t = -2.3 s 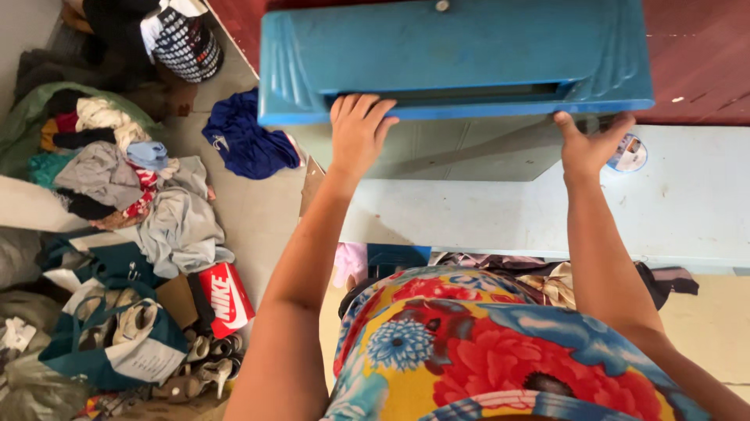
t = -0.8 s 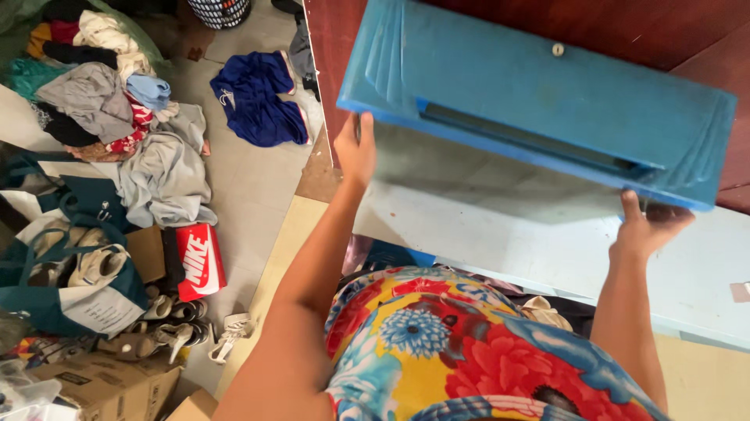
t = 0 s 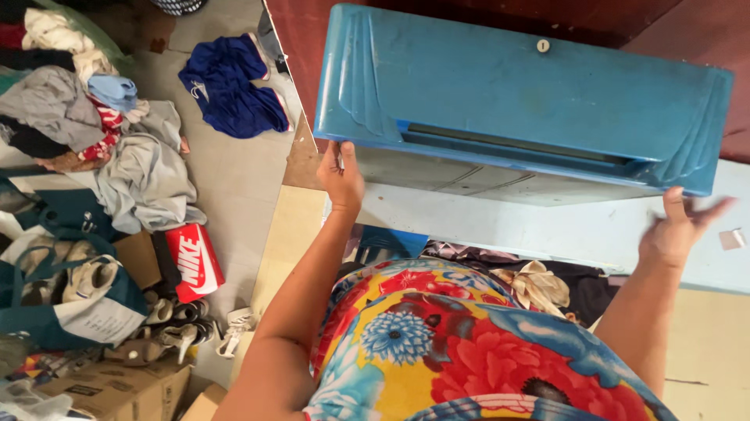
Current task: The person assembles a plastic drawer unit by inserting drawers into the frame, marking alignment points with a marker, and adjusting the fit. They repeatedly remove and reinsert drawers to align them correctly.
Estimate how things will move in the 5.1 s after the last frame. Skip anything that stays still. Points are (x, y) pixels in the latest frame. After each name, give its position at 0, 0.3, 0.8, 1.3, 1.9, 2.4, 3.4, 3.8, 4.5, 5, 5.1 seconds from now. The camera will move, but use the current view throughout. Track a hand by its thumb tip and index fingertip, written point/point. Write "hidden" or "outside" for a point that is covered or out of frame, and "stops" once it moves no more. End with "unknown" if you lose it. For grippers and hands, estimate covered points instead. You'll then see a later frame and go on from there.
plastic drawer with blue front: (521, 111) (524, 107) (536, 106) (537, 107) (540, 111) (524, 106) (491, 107) (481, 92) (475, 99) (482, 98) (483, 98)
left hand: (346, 143)/(341, 131) (347, 145)/(343, 132) (362, 9)/outside (357, 25)/(353, 34) (349, 43)/(313, 28) (347, 100)/(332, 97) (331, 107)/(326, 97) (323, 109)/(320, 93) (316, 106)/(308, 91) (357, 144)/(330, 114) (356, 140)/(337, 121)
right hand: (655, 192)/(729, 185) (484, 187)/(520, 120) (466, 166)/(482, 112) (466, 164)/(483, 105) (464, 167)/(481, 110) (461, 170)/(468, 141) (461, 149)/(463, 143) (457, 152)/(457, 147) (441, 155)/(441, 146) (450, 153)/(445, 139) (449, 151)/(446, 136)

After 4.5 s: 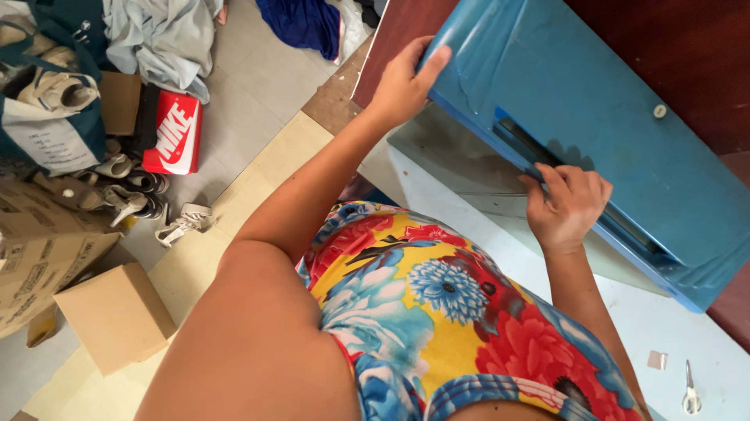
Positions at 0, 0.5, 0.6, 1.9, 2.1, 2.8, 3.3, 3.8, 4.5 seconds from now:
plastic drawer with blue front: (606, 146) (611, 149) (612, 150) (593, 151) (593, 139) (583, 133) (584, 138) (617, 144) (627, 149)
left hand: (449, 63)/(441, 42) (457, 122)/(449, 77) (459, 118)/(452, 89) (470, 105)/(459, 79) (476, 96)/(461, 63) (463, 83)/(462, 78) (463, 86)/(458, 81) (503, 102)/(491, 79) (498, 95)/(486, 74)
right hand: (529, 177)/(539, 170) (537, 179)/(547, 165) (537, 177)/(549, 163) (704, 289)/(733, 307) (682, 293)/(714, 284) (666, 282)/(708, 299) (655, 278)/(667, 287) (663, 269)/(670, 273) (665, 260)/(671, 265)

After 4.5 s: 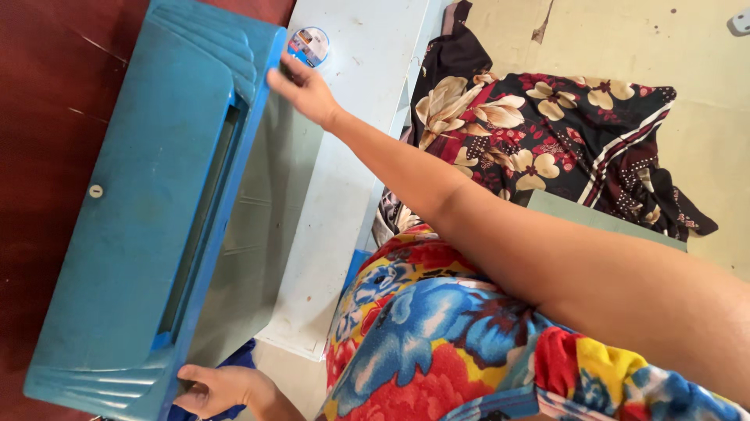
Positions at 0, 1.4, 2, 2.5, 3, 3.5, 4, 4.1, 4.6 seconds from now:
plastic drawer with blue front: (170, 210) (169, 203) (175, 217) (172, 219) (170, 202) (122, 275) (130, 279) (125, 280) (127, 272)
left hand: (179, 372)/(169, 377) (251, 137)/(238, 128) (247, 142)/(234, 134) (243, 146)/(232, 134) (87, 320)/(58, 348) outside outside outside outside
right hand: (270, 77)/(275, 54) (273, 60)/(276, 71) (266, 86)/(263, 83) (272, 84)/(264, 75) (226, 21)/(226, 22) (191, 72)/(196, 77) (193, 77)/(204, 68) (189, 78)/(201, 66) (193, 64)/(204, 58)

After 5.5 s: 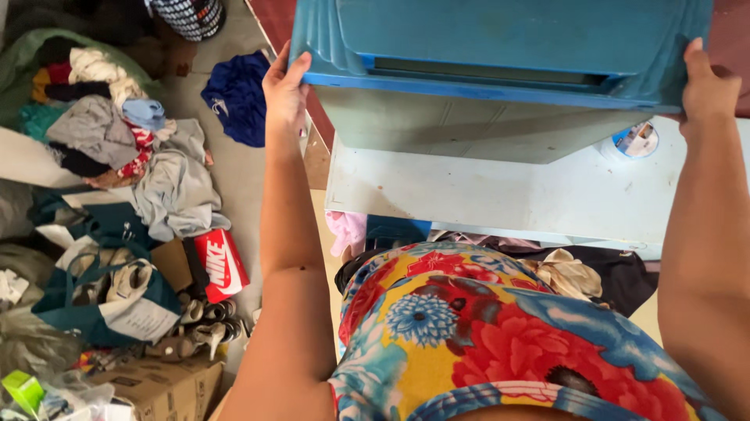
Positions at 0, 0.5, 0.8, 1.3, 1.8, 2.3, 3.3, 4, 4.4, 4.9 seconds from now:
plastic drawer with blue front: (498, 49) (492, 49) (491, 48) (504, 41) (492, 45) (495, 48) (543, 55) (555, 75) (547, 77) (548, 83)
left hand: (306, 58)/(296, 40) (302, 64)/(290, 43) (306, 67)/(293, 46) (310, 38)/(293, 33) (309, 47)/(306, 45) (315, 45)/(309, 43) (372, 78)/(351, 49) outside outside outside
right hand: (694, 46)/(689, 65) (693, 51)/(693, 55) (698, 49)/(692, 61) (722, 49)/(725, 58) (705, 40)/(689, 60) (706, 48)/(688, 70) (433, 109)/(430, 59) (462, 119)/(460, 87) (462, 122)/(469, 77) (458, 145)/(482, 80)

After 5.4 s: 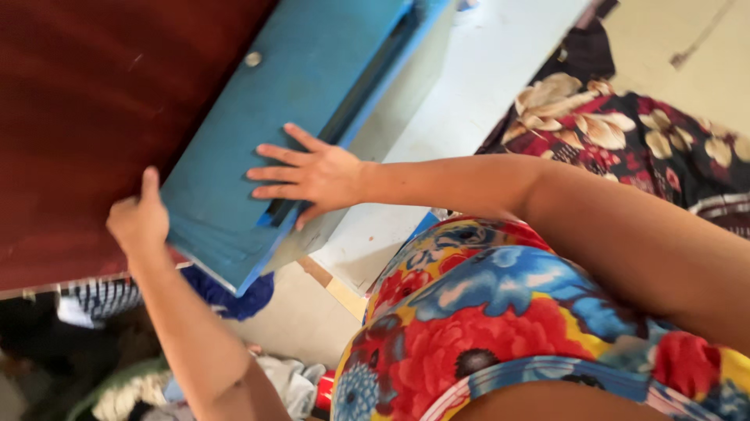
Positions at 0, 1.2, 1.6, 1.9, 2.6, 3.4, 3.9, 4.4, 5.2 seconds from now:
plastic drawer with blue front: (305, 108) (268, 115) (282, 118) (272, 114) (283, 104) (282, 84) (292, 85) (301, 112) (313, 99)
left hand: (152, 169)/(154, 205) (244, 49)/(212, 25) (238, 44)/(225, 36) outside outside outside outside outside outside
right hand: (305, 227)/(255, 191) (302, 176)/(279, 148) (410, 2)/outside (415, 0)/outside (406, 10)/(405, 10) (413, 8)/(411, 6) (415, 11)/(413, 7) (444, 48)/(440, 43) outside

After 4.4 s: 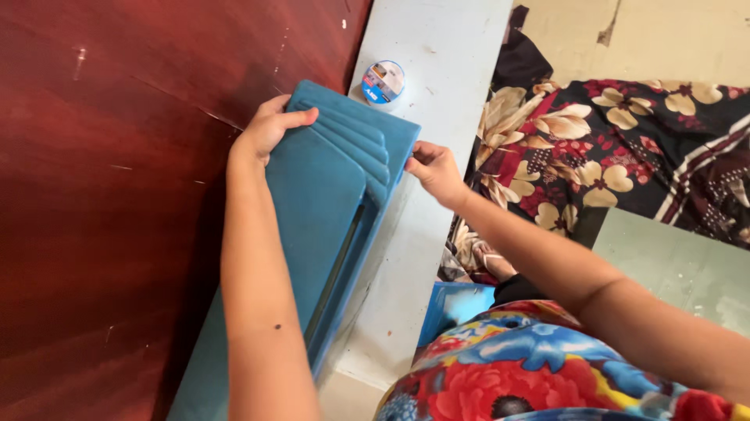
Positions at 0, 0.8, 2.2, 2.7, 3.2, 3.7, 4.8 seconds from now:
plastic drawer with blue front: (299, 275) (307, 265) (291, 285) (301, 282) (302, 271) (299, 279) (308, 302)
left hand: (314, 113)/(315, 106) (319, 107)/(320, 110) (328, 116)/(299, 121) (273, 96)/(247, 94) outside outside/(198, 400) (176, 410)/(160, 411)
right hand: (405, 165)/(400, 157) (357, 102)/(357, 87) (305, 103)/(306, 107) (310, 96)/(307, 82) (310, 101)/(311, 95) (217, 345)/(191, 305) (306, 402)/(299, 382)

